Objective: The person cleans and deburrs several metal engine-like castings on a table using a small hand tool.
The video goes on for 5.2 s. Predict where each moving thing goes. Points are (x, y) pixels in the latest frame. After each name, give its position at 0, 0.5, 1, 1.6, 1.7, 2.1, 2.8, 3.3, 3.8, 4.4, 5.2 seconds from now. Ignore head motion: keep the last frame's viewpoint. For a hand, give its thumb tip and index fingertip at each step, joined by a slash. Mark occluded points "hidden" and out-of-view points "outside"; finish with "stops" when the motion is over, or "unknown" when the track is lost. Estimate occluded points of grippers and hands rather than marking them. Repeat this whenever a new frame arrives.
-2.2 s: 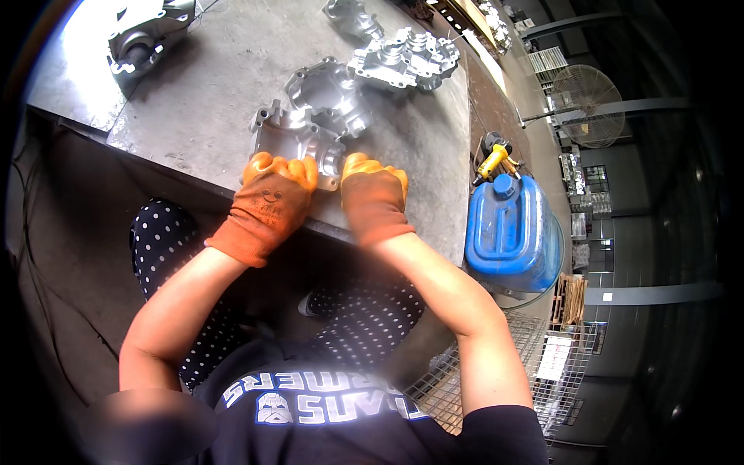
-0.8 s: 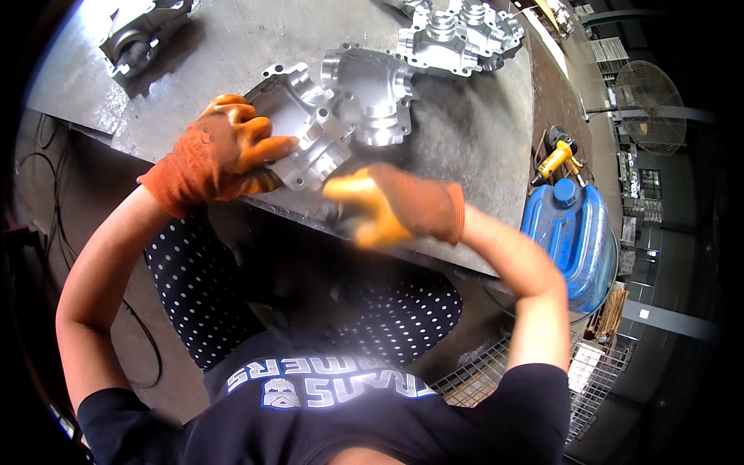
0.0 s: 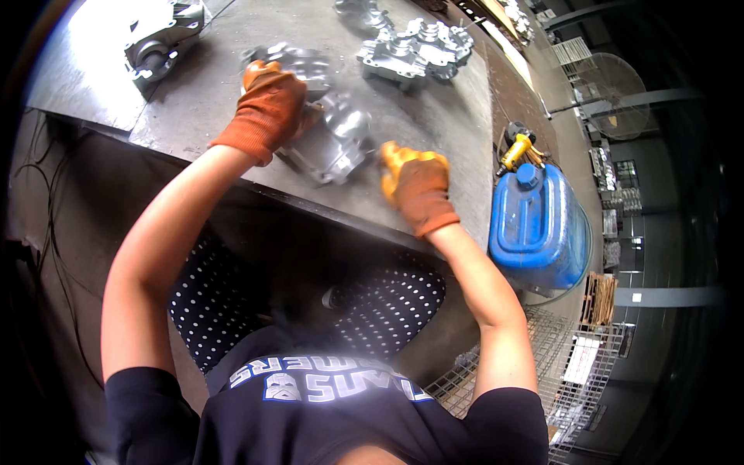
silver housing half with square cavity: (285, 74) (270, 96) (270, 96) (270, 96) (270, 96) (270, 96) (270, 96) (270, 96) (275, 86) (326, 168) (326, 168)
silver housing half with rounded cavity: (329, 139) (347, 124) (348, 125) (345, 125) (345, 125) (346, 128) (326, 155) (320, 156) (357, 135) (393, 135) (391, 139)
small dark-handled deburring tool: (379, 159) (399, 147) hidden hidden hidden hidden hidden (354, 203) (367, 173) (427, 163) hidden
left hand: (315, 115)/(288, 110) (372, 178)/(355, 160) (366, 178)/(353, 160) (368, 175)/(353, 162) (368, 175)/(353, 163) (359, 178)/(348, 165) (299, 197)/(307, 179) (290, 197)/(301, 180) (259, 96)/(264, 74) (343, 152)/(384, 119) (341, 149)/(374, 129)
right hand: (386, 170)/(391, 152) (405, 157)/(409, 148) (395, 156)/(401, 150) (399, 157)/(405, 149) (403, 157)/(408, 146) (398, 172)/(400, 161) (375, 205)/(374, 196) (370, 211)/(358, 199) (360, 191)/(363, 170) (434, 172)/(436, 164) (436, 173)/(434, 169)

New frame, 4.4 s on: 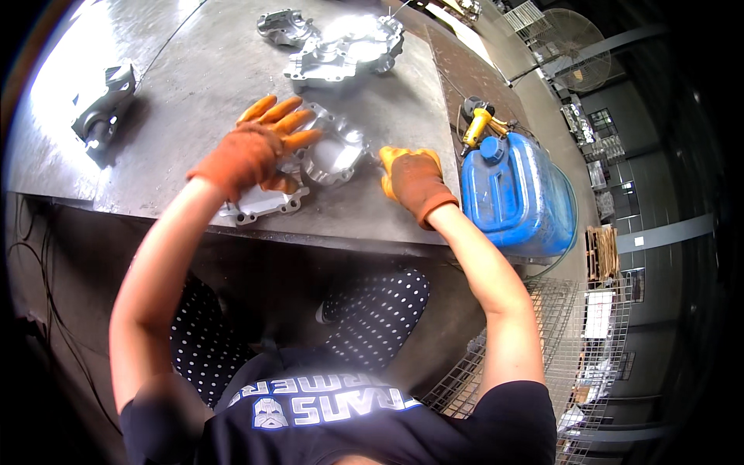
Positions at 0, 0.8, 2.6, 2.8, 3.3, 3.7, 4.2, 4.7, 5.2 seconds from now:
silver housing half with square cavity: (265, 195) (265, 195) (251, 116) (251, 117) (251, 117) (250, 117) (255, 117) (257, 117) (258, 103)
silver housing half with rounded cavity: (329, 145) (329, 149) (300, 201) stops
small dark-handled deburring tool: (379, 163) hidden hidden hidden hidden hidden hidden (302, 143) (360, 138)
left hand: (288, 173)/(318, 131) (286, 170)/(315, 142) (281, 166)/(265, 133) (283, 166)/(266, 134) (282, 166)/(264, 137) (270, 173)/(258, 137) (252, 178)/(254, 138) (239, 185)/(253, 141) (223, 140)/(252, 101)
right hand: (388, 170)/(389, 161) (388, 171)/(387, 168) (318, 118)/(318, 111) (319, 116)/(318, 105) (320, 120)/(318, 103) (317, 132)/(320, 116) (317, 133)/(319, 128) (318, 149)/(309, 139) (344, 133)/(338, 143)

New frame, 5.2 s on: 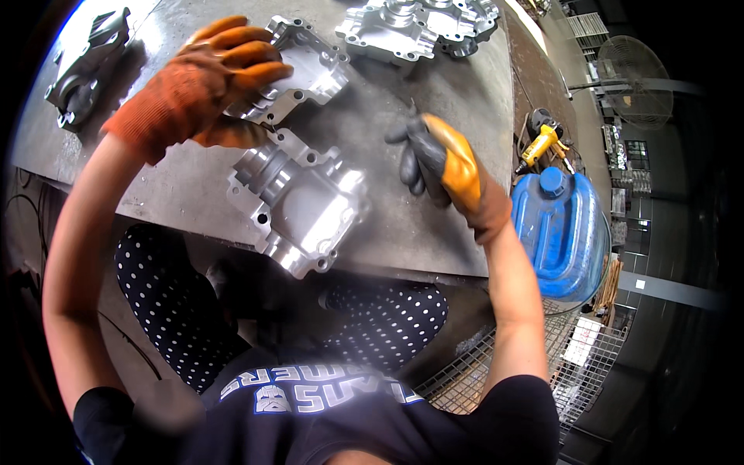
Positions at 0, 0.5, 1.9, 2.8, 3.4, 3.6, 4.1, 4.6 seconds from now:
silver housing half with square cavity: (293, 70) (278, 72) (278, 72) (278, 72) (296, 186) (324, 187) (309, 163) (307, 159)
silver housing half with rounded cavity: (302, 203) (308, 185) (371, 250) (371, 250) (371, 250) (401, 189) (412, 155) (421, 178)
small dark-handled deburring tool: (428, 151) (386, 178) (419, 238) (426, 252) (425, 219) (450, 202) (433, 163) (461, 146)
left hand: (237, 114)/(283, 65) (310, 257)/(311, 221) (324, 302)/(349, 265) (296, 264)/(314, 215) (297, 251)/(273, 229) (301, 258)/(304, 226) (278, 216)/(281, 176) (271, 203)/(276, 187)
right hand: (408, 140)/(394, 146) (380, 189)/(390, 172) (412, 215)/(402, 207) (445, 223)/(422, 206) (440, 189)/(427, 178) (463, 173)/(451, 168) (429, 134)/(430, 137) (456, 128)/(464, 124)

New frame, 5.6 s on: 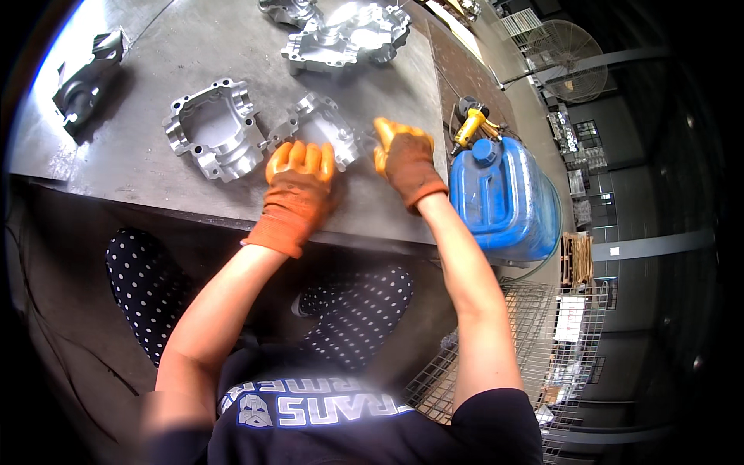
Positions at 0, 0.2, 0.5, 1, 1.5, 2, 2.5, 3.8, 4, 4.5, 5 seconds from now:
silver housing half with square cavity: (217, 130) (217, 130) (217, 130) (221, 123) (200, 125) (219, 142) (172, 68) (169, 46) stops
silver housing half with rounded cavity: (319, 134) (323, 134) (313, 134) (314, 138) (243, 78) (212, 113) (175, 48) (167, 31) stops
silver housing half with rounded cavity: (322, 48) (322, 48) (322, 48) (322, 48) (322, 48) (322, 48) (322, 49) (311, 136) (299, 130) (267, 177) (257, 177)
silver housing half with square cavity: (289, 10) (289, 10) (289, 10) (289, 10) (289, 10) (289, 10) (289, 10) (222, 97) (208, 106) stops
small dark-handled deburring tool: (375, 137) (371, 139) (364, 142) (369, 157) (346, 125) (309, 78) hidden (403, 195) (389, 167) (342, 175) hidden
left hand: (335, 183)/(326, 147) (328, 176)/(328, 152) (325, 171)/(329, 148) (223, 145)/(206, 105) (171, 131)/(160, 97) (225, 169)/(195, 115) (213, 94)/(230, 75) (270, 118)/(282, 126) (319, 153)/(316, 144) (262, 234)/(273, 207) (285, 225)/(268, 205)
right hand: (378, 143)/(379, 131) (375, 122)/(373, 121) (384, 142)/(379, 138) (356, 143)/(355, 133) (232, 83)/(232, 83) (286, 76)/(298, 66) (320, 70)/(315, 69) (397, 195)/(390, 182) (391, 172)/(391, 166) (350, 175)/(353, 166) (336, 185)/(334, 178)

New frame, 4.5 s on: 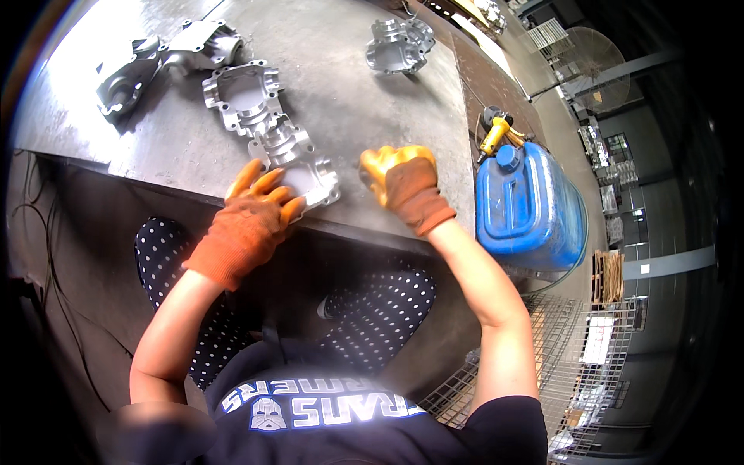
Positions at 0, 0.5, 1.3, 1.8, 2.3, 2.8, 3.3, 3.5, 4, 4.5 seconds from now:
silver housing half with rounded cavity: (295, 172) (285, 172) (284, 173) (277, 175) (284, 177) (281, 178) (342, 161) (369, 160) (370, 164) (368, 157)
small dark-handled deburring tool: (366, 174) hidden hidden hidden (320, 218) (321, 220) (415, 206) (416, 182) (424, 188) (432, 195)
left hand: (289, 225)/(300, 200) (311, 218)/(296, 199) (307, 221)/(294, 211) (275, 220)/(266, 208) (243, 217)/(255, 197) (238, 211)/(250, 195) (366, 242)/(372, 194) (363, 206)/(368, 163) (360, 199)/(358, 173) (382, 206)/(376, 165)
right hand: (374, 175)/(376, 166) (360, 183)/(358, 176) (355, 179)/(357, 167) (353, 195)/(352, 185) (346, 220)/(341, 212) (337, 229)/(324, 213) (413, 207)/(412, 196) (426, 186)/(428, 178) (426, 172)/(424, 168) (423, 196)/(422, 200)

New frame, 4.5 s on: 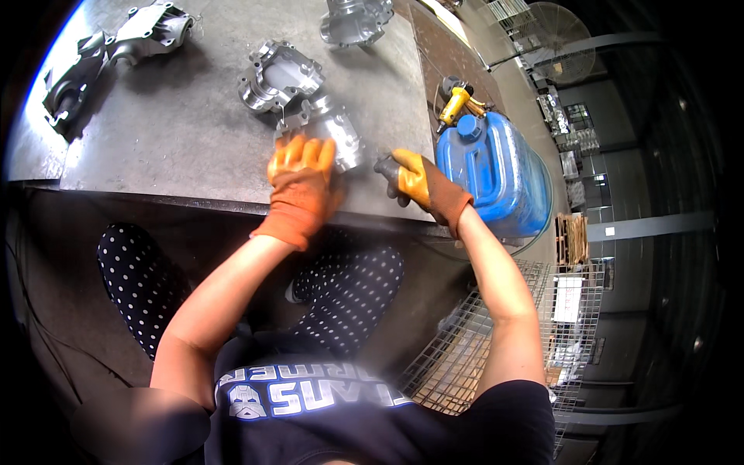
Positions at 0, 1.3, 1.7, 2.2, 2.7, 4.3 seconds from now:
silver housing half with rounded cavity: (320, 137) (231, 124) stops
silver housing half with square cavity: (281, 78) (314, 131) (315, 131) (310, 135) (281, 161) (270, 95)
small dark-handled deburring tool: (389, 171) hidden hidden hidden (319, 199) hidden
left hand: (338, 186)/(329, 144) (338, 185)/(319, 158) (337, 181)/(320, 159) (321, 187)/(306, 168) (251, 204)/(273, 175) (293, 139)/(284, 104)
right hand: (381, 173)/(380, 176) (371, 151)/(373, 137) (370, 148)/(374, 134) (364, 162)/(366, 153) (338, 204)/(336, 193) (339, 112)/(339, 101)

